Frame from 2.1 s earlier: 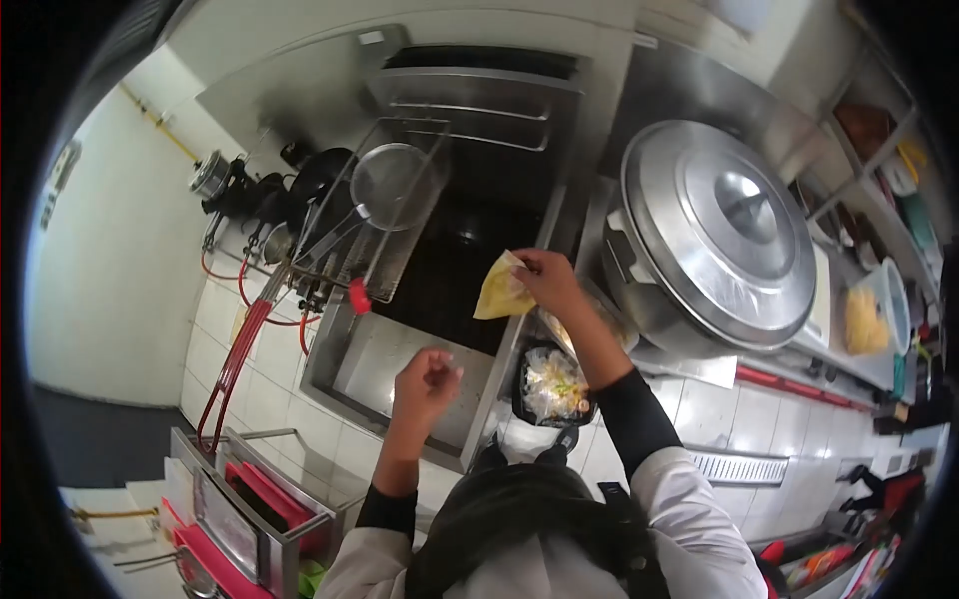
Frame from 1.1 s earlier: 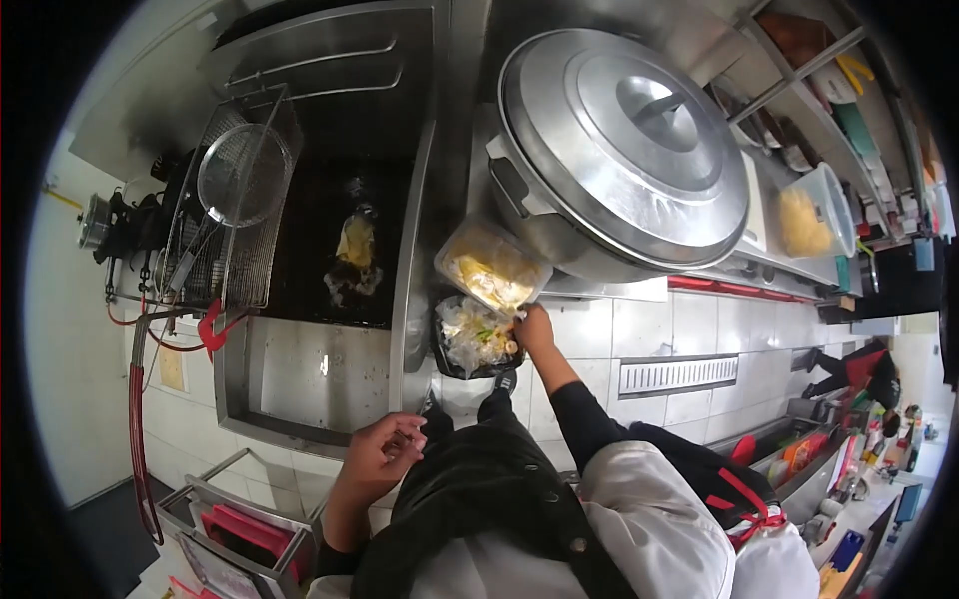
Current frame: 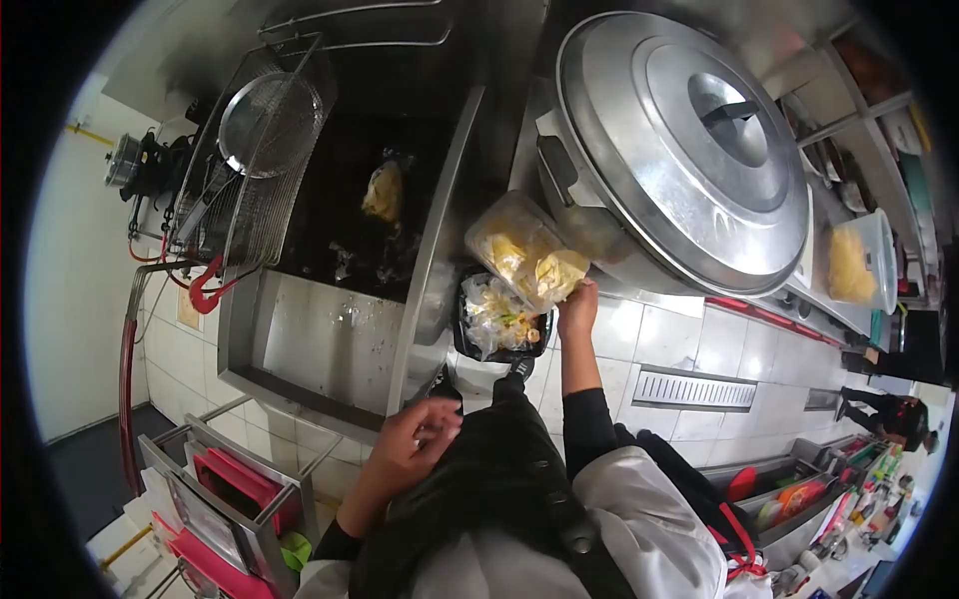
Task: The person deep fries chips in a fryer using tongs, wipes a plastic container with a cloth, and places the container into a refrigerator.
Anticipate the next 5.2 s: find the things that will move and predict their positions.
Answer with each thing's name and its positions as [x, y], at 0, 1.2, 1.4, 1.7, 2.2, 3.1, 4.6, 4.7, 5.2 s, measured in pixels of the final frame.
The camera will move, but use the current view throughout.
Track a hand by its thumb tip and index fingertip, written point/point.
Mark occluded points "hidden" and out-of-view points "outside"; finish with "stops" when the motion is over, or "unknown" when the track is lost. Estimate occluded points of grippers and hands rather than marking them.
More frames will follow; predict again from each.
red-handled metal tongs: [195, 274] [165, 302] [312, 226] [362, 232] [344, 223] [345, 262] [349, 284] [344, 293] [339, 287]
yellow triangular chip: [384, 192] [384, 192] [384, 192] [375, 203] [365, 233] [315, 252] [310, 326] [310, 326] [275, 308]
yellow triangular chip: [559, 274] [215, 468] [213, 456] [210, 449] [207, 449] [216, 464] [265, 227] stops
left hand: [451, 432]/[452, 404] [213, 462]/[215, 437] [211, 450]/[213, 426] [207, 442]/[213, 421] [207, 444]/[211, 423] [216, 458]/[222, 435] [342, 501]/[353, 471] [310, 499]/[315, 473] [271, 488]/[271, 460]
right hand: [580, 281]/[576, 273] [163, 419]/[157, 364] [314, 277]/[343, 246] [368, 253]/[386, 242] [342, 250]/[363, 234] [349, 290]/[371, 267] [370, 334]/[394, 319] [364, 333]/[383, 324] [349, 310]/[365, 300]

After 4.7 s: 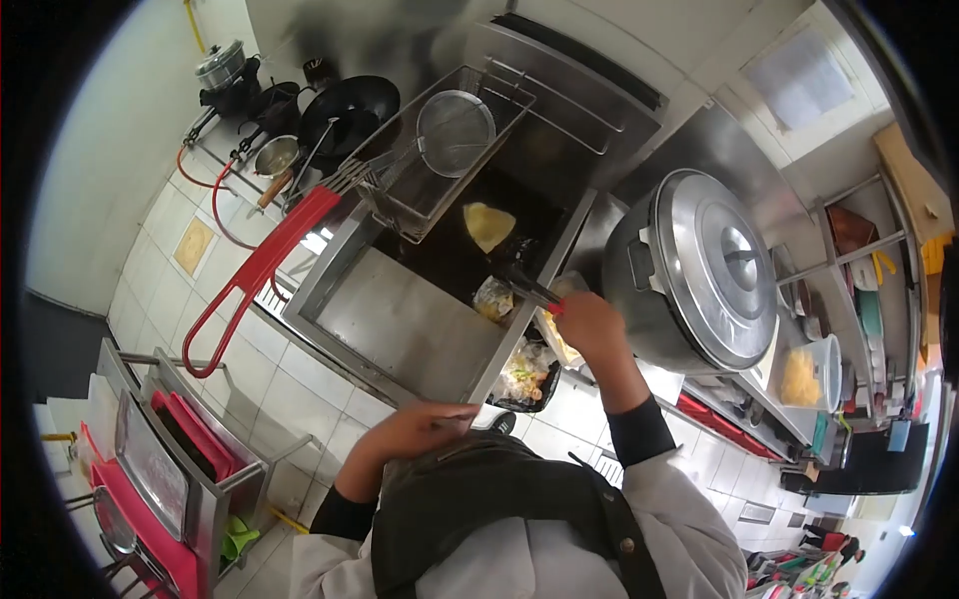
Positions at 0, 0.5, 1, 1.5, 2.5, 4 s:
red-handled metal tongs: [527, 286] [488, 285] [486, 286] [482, 287] [504, 280] [484, 286]
yellow triangular chip: [493, 298] [456, 273] [460, 261] [458, 267] [453, 276] [454, 261]
left hand: [463, 432]/[477, 408] [405, 420]/[412, 395] [411, 408]/[421, 378] [317, 338]/[358, 325] [320, 343]/[322, 321] [318, 346]/[324, 326]
right hand: [559, 313]/[568, 312] [515, 300]/[525, 299] [502, 306]/[512, 305] [499, 309]/[512, 310] [522, 307]/[534, 309] [503, 306]/[516, 308]

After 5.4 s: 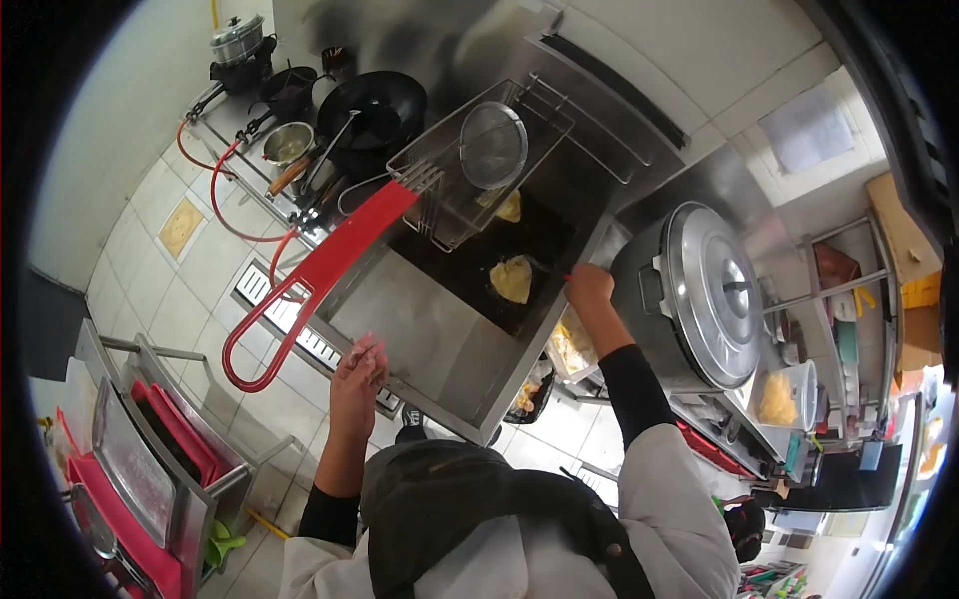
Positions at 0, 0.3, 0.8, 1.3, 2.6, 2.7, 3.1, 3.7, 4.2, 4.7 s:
red-handled metal tongs: [547, 270] [561, 266] [540, 280] [569, 327] [647, 329] [643, 325] [646, 312] [648, 316] [651, 313] [657, 309]
yellow triangular chip: [511, 279] [511, 279] [519, 247] [468, 215] stops
left hand: [368, 361]/[369, 339] [360, 366]/[359, 344] [390, 363]/[390, 339] [462, 344]/[467, 330] [586, 351]/[579, 342] [586, 333]/[582, 324] [573, 330]/[567, 323] [572, 339]/[565, 332] stops
right hand: [574, 285]/[579, 281] [572, 289]/[585, 289] [554, 301]/[560, 300] [566, 364]/[575, 356] [651, 368]/[639, 362] [648, 366]/[636, 359] [651, 356]/[641, 347] [653, 357]/[643, 350] [657, 358]/[648, 349] [661, 356]/[651, 346]

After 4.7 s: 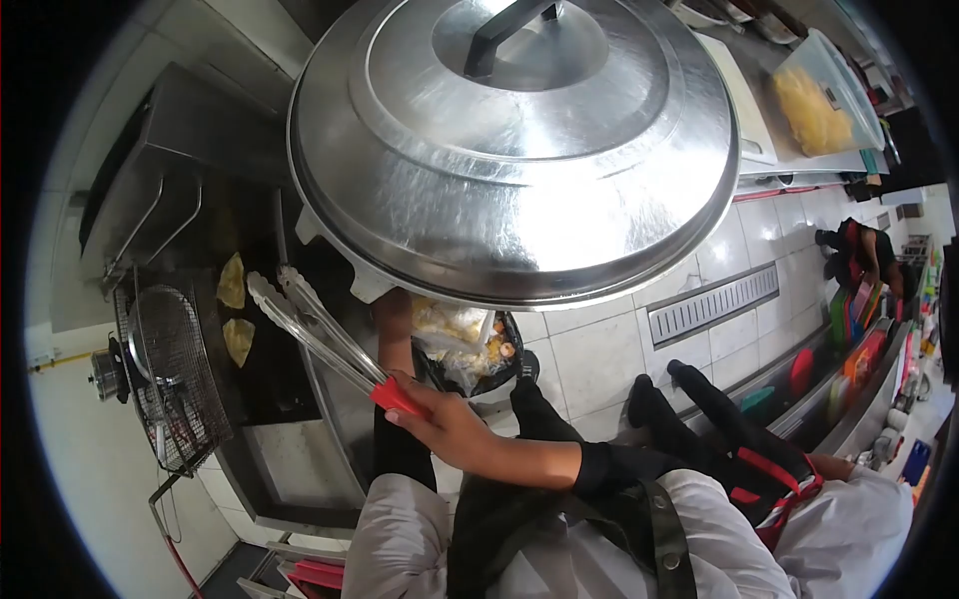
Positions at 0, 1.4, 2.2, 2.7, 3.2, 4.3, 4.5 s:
red-handled metal tongs: [328, 338] [200, 464] [239, 441] [243, 441] [239, 450] [236, 456] [254, 477]
yellow triangular chip: hidden [189, 489] [201, 491] [191, 492] [193, 508] [198, 544] [194, 560]
left hand: [418, 325]/[407, 320] [331, 558]/[319, 532] outside/[255, 597] outside/[251, 596] stops
right hand: [393, 417]/[398, 374] [254, 514]/[246, 481] [262, 459]/[270, 448] [263, 457]/[269, 443] [262, 467]/[266, 454] [257, 470]/[259, 459] [270, 489]/[271, 477]

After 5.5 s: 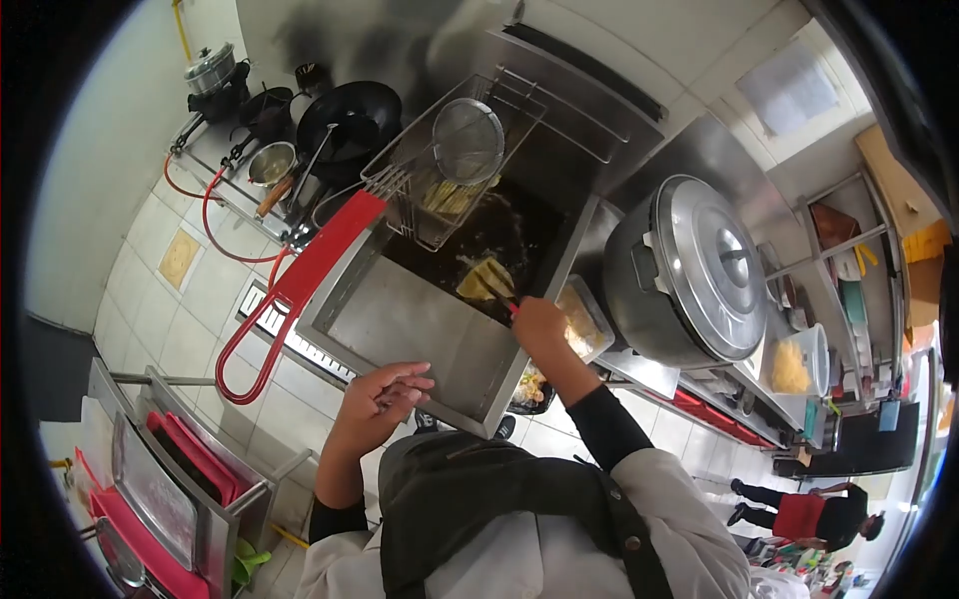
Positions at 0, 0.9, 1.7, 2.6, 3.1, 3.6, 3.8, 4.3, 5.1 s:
red-handled metal tongs: [502, 291] [512, 282] [600, 313] [640, 305] [634, 302] [632, 297] [645, 284] [634, 231] [511, 292]
yellow triangular chip: [484, 280] [482, 254] [493, 228] stops
yellow triangular chip: hidden hidden hidden hidden hidden [612, 336] [624, 335] [524, 253] [500, 268]
left hand: [415, 396]/[423, 367] [454, 399]/[463, 371] [592, 393]/[590, 387] [596, 320]/[592, 311] [596, 323]/[595, 315] [609, 330]/[602, 326] [616, 322]/[610, 319] [530, 264]/[525, 259] [507, 384]/[510, 370]
right hand: [519, 314]/[528, 316] [527, 314]/[539, 302] [609, 362]/[615, 341] [646, 353]/[647, 332] [639, 349]/[641, 329] [635, 340]/[640, 320] [650, 321]/[654, 303] [644, 283]/[650, 268] [527, 315]/[535, 310]

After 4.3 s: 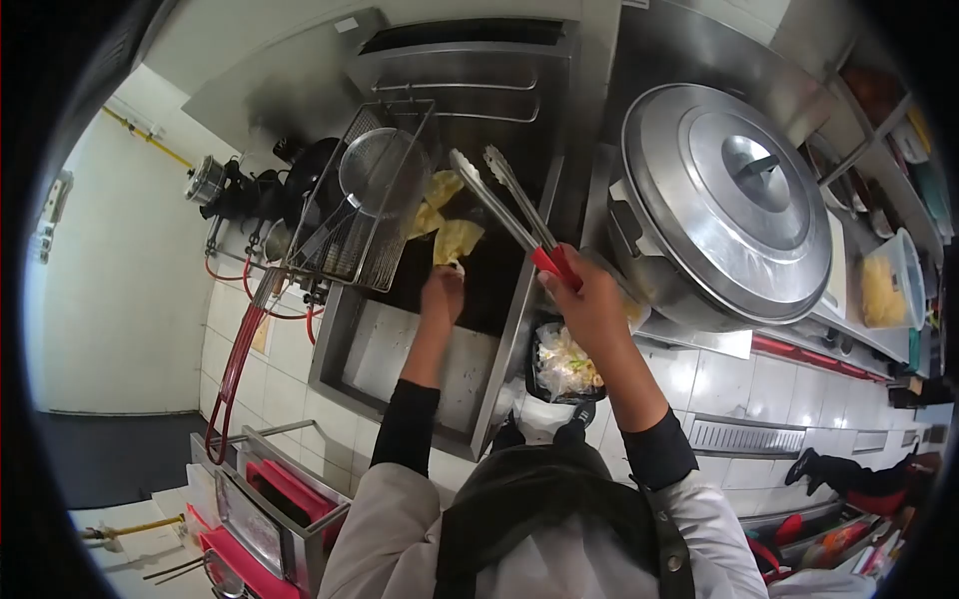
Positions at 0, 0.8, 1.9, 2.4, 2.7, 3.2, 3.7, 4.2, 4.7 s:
red-handled metal tongs: [512, 214] [446, 316] [452, 326] [441, 323] [439, 323] [429, 305] [439, 302] [434, 303] [427, 317]
yellow triangular chip: [454, 268] [427, 296] [428, 304] [419, 304] [406, 302] [396, 297] [413, 286] [400, 296] [398, 313]
left hand: [462, 278]/[459, 273] [399, 431]/[402, 417] [362, 453]/[365, 434] [354, 454]/[356, 432] [343, 452]/[346, 431] [345, 453]/[348, 432] [335, 450]/[337, 430] [339, 450]/[343, 430] [343, 449]/[345, 427]
right hand: [545, 279]/[565, 250] [466, 337]/[478, 328] [466, 350]/[483, 340] [460, 344]/[472, 337] [457, 347]/[475, 338] [450, 330]/[466, 325] [451, 330]/[467, 323] [455, 332]/[471, 327] [443, 345]/[459, 340]

